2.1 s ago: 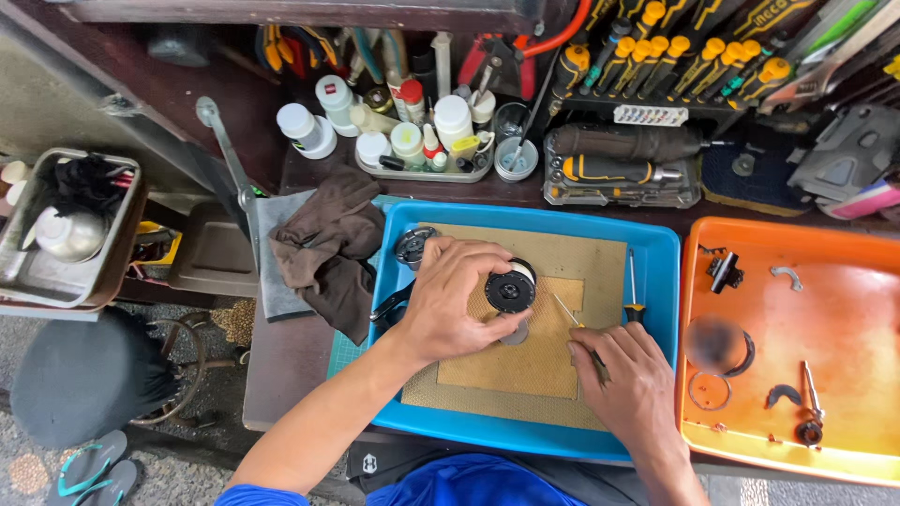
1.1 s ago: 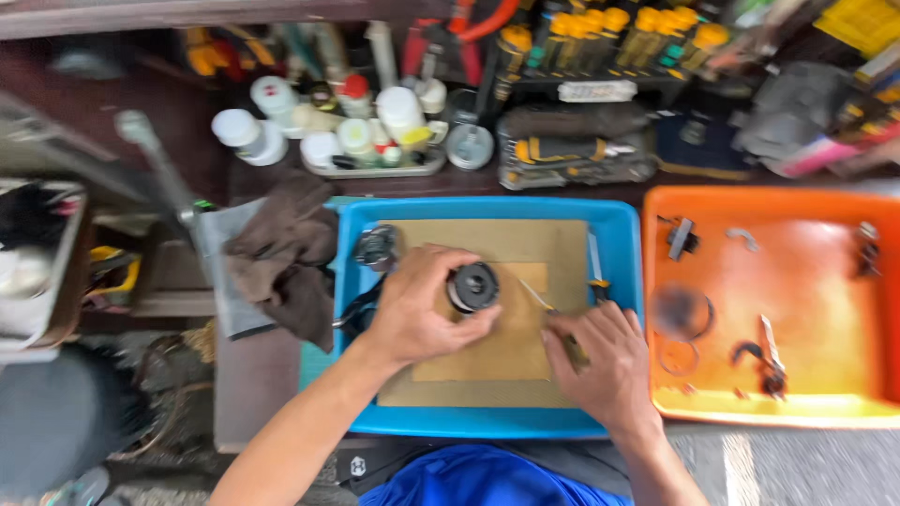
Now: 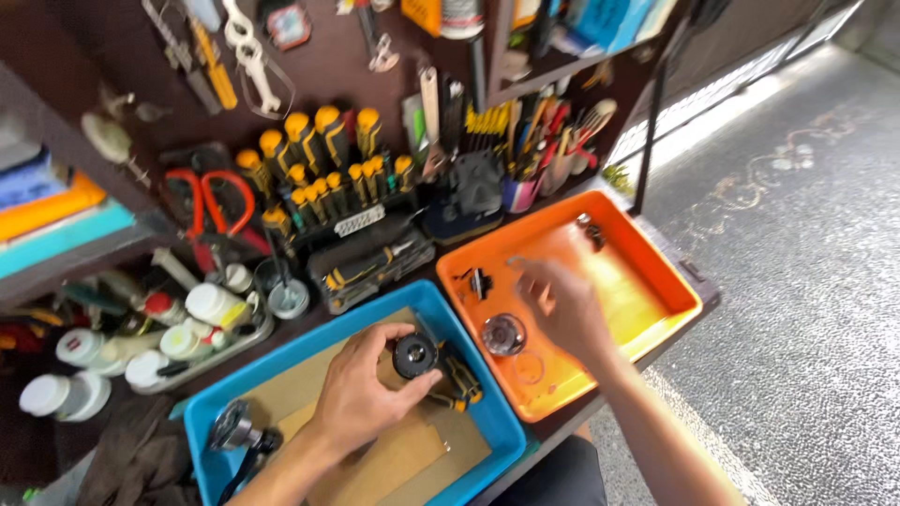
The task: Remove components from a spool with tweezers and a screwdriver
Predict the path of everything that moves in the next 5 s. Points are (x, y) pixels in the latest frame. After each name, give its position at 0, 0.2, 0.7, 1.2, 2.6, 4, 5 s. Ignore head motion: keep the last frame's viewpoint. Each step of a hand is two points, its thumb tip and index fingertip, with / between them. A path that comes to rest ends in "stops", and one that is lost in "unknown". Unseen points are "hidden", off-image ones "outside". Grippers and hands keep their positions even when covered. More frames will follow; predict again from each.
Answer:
black round reel spool: (413, 356) (440, 335) (381, 389) (343, 474) (325, 494) (336, 478) (438, 429)
metal tweezers: hidden hidden (565, 158) (439, 413) (358, 460) (388, 450) (543, 383)
left hand: (434, 376)/(411, 332) (466, 356)/(443, 318) (403, 411)/(375, 370) (367, 485)/(334, 452) (346, 505)/(319, 456) (365, 489)/(327, 452) (461, 443)/(432, 402)
right hand: (522, 284)/(512, 266) (560, 188)/(558, 163) (572, 149)/(578, 149) (437, 421)/(438, 416) (359, 464)/(353, 458) (392, 447)/(389, 449) (542, 385)/(550, 386)

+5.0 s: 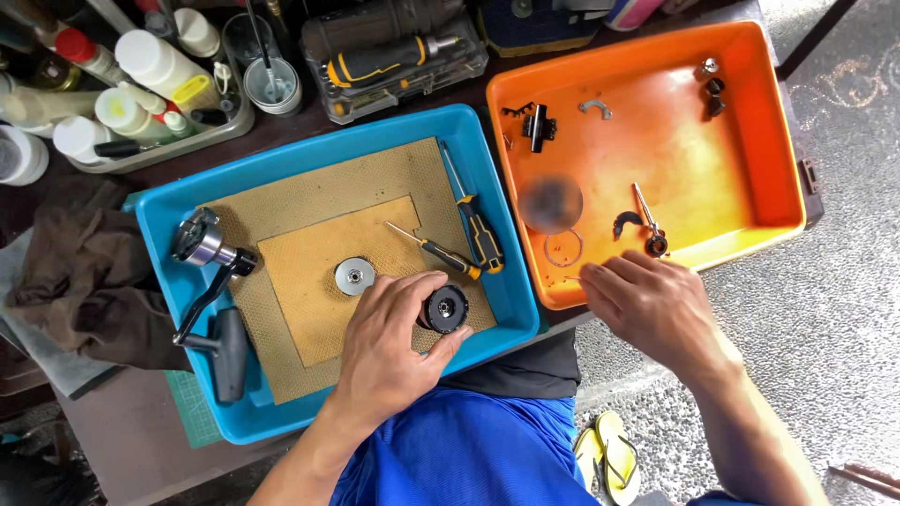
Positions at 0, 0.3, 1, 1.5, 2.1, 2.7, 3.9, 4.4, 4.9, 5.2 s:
black round reel spool: (444, 308) (442, 306) (470, 277) (461, 283) (455, 283) (458, 289) (454, 291) (443, 289) (436, 281) (445, 283)
metal tweezers: (582, 281) (565, 274) (578, 263) (496, 281) (488, 278) (488, 283) (480, 281) (467, 281) (549, 267) (575, 277)
left hand: (467, 328)/(444, 277) (465, 326)/(442, 276) (486, 303)/(474, 246) (482, 299)/(469, 252) (482, 303)/(463, 252) (479, 304)/(465, 258) (469, 300)/(460, 258) (460, 298)/(445, 257) (457, 291)/(437, 250) (461, 299)/(446, 255)
right hand: (580, 282)/(589, 286) (575, 285)/(562, 266) (574, 276)/(569, 257) (497, 287)/(493, 282) (498, 280)/(496, 283) (494, 284)/(495, 286) (486, 276)/(483, 280) (481, 274)/(476, 282) (553, 265)/(551, 271) (578, 274)/(580, 282)

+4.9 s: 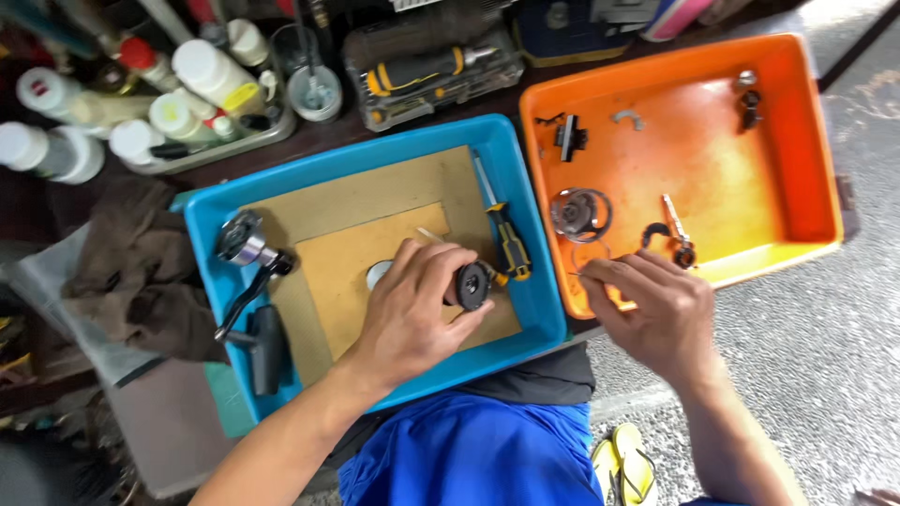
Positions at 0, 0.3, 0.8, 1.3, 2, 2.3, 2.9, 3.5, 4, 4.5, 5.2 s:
black round reel spool: (470, 285) (477, 287) (475, 283) (457, 270) (444, 260) (445, 259) (396, 297) (365, 320) (362, 317) (355, 325) (336, 329)
metal tweezers: (581, 275) (604, 286) (598, 281) (598, 278) (628, 260) (631, 250) (635, 223) (689, 159) (542, 282) (528, 248) (377, 318)
dark metal reel housing with ring: (579, 214) (579, 214) (579, 214) (579, 214) (579, 214) (579, 214) (579, 214) (655, 158) (605, 187) stops
left hand: (489, 296)/(472, 255) (492, 303)/(480, 260) (489, 300)/(479, 254) (471, 289)/(463, 242) (456, 282)/(446, 234) (460, 279)/(447, 232) (423, 317)/(391, 269) (392, 333)/(357, 295) (393, 323)/(355, 292) (387, 329)/(350, 300) (363, 313)/(330, 297)
right hand: (585, 273)/(583, 279) (608, 283)/(609, 291) (600, 280)/(603, 288) (603, 282)/(602, 286) (626, 265)/(619, 258) (643, 257)/(629, 241) (638, 234)/(634, 218) (646, 178)/(691, 144) (538, 267)/(536, 269) (530, 261)/(538, 236) (387, 314)/(378, 316)

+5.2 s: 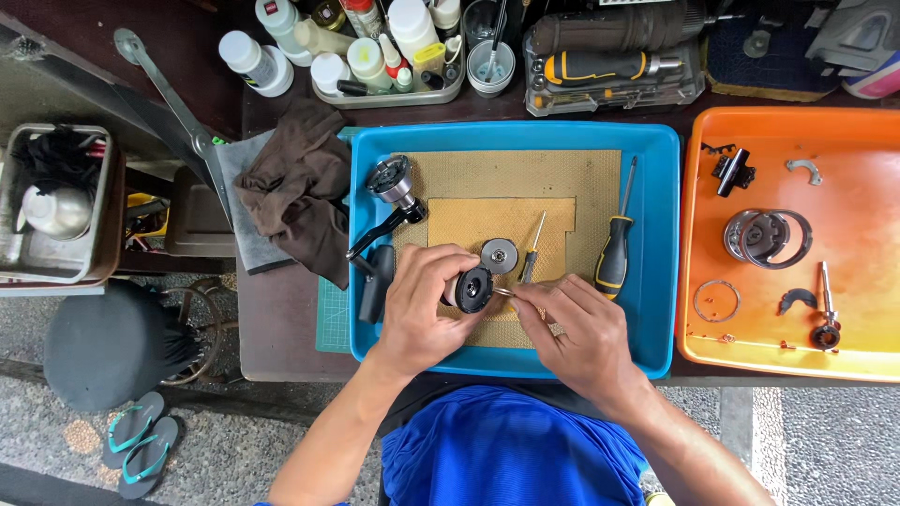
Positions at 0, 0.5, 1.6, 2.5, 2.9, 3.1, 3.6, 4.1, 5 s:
black round reel spool: (471, 290) (471, 289) (479, 292) (468, 305) (467, 305) (468, 306) (472, 308) (471, 305) (481, 296)
metal tweezers: (506, 292) (499, 304) (499, 304) (493, 306) (494, 305) (493, 305) (492, 298) (490, 298) (517, 297)
left hand: (495, 284)/(479, 258) (490, 281)/(477, 260) (490, 290)/(490, 266) (487, 282)/(469, 279) (488, 282)/(470, 279) (488, 284)/(473, 279) (491, 283)/(474, 280) (490, 281)/(475, 278) (500, 286)/(487, 266)
right hand: (516, 293)/(510, 291) (507, 305)/(499, 308) (513, 311)/(500, 312) (505, 309)/(496, 308) (504, 309)/(496, 308) (504, 309)/(496, 308) (503, 301)/(491, 305) (504, 300)/(490, 306) (530, 296)/(513, 299)

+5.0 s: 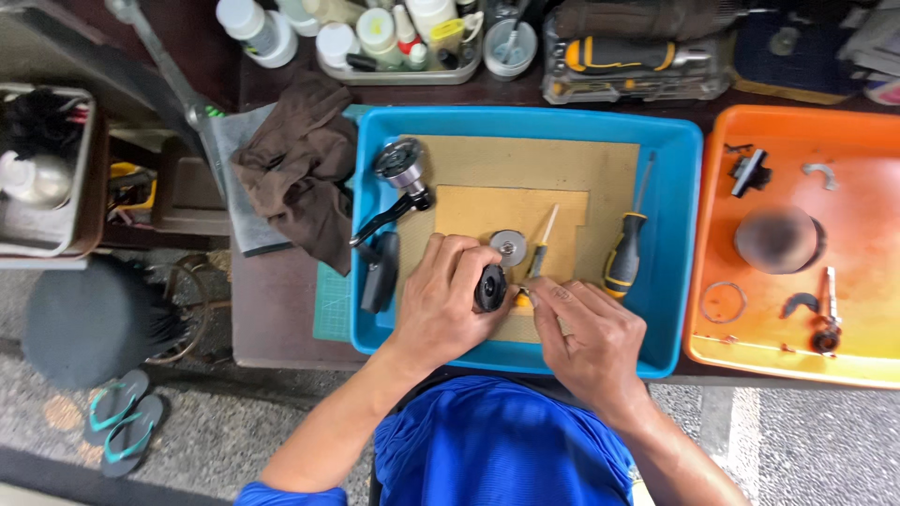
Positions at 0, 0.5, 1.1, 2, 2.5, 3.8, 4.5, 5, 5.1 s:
black round reel spool: (489, 288) (559, 291) (629, 296) (616, 287) (575, 286) (465, 289) (470, 289) (460, 284) (456, 280)
metal tweezers: (527, 291) (773, 314) (751, 332) (734, 336) (770, 303) (471, 311) (477, 309) (478, 305) (483, 296)
left hand: (509, 279)/(498, 258) (584, 300)/(576, 265) (648, 304)/(659, 271) (634, 298)/(641, 261) (592, 309)/(597, 259) (477, 274)/(466, 268) (473, 278)/(469, 271) (468, 275)/(472, 244) (475, 286)/(460, 247)
right hand: (541, 290)/(524, 293) (789, 323)/(769, 315) (769, 340)/(752, 352) (748, 343)/(751, 356) (762, 305)/(769, 290) (479, 308)/(474, 316) (488, 320)/(474, 314) (486, 310)/(474, 298) (493, 301)/(483, 285)

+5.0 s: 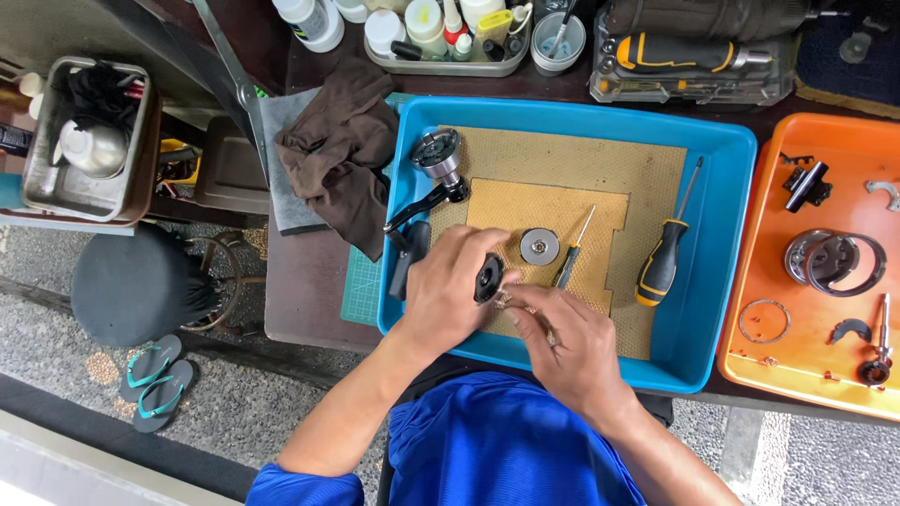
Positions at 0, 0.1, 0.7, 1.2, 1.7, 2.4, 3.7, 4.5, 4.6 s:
black round reel spool: (488, 277) (485, 273) (493, 282) (499, 289) (505, 292) (506, 299) (508, 289) (551, 299) (527, 283)
metal tweezers: (505, 299) (511, 291) (522, 289) (525, 282) (526, 281) (527, 290) (541, 282) hidden hidden
left hand: (497, 270)/(504, 238) (503, 280)/(492, 240) (491, 274)/(515, 247) (495, 278)/(520, 261) (489, 279)/(521, 262) (491, 298)/(523, 272) (504, 292)/(514, 265) (574, 306)/(564, 284) (552, 288)/(540, 266)
right hand: (513, 305)/(502, 292) (520, 297)/(512, 280) (525, 293)/(521, 289) (530, 284)/(527, 279) (530, 280)/(524, 278) (538, 288)/(528, 296) (556, 284)/(541, 288) (787, 357)/(798, 388) (785, 357)/(802, 388)

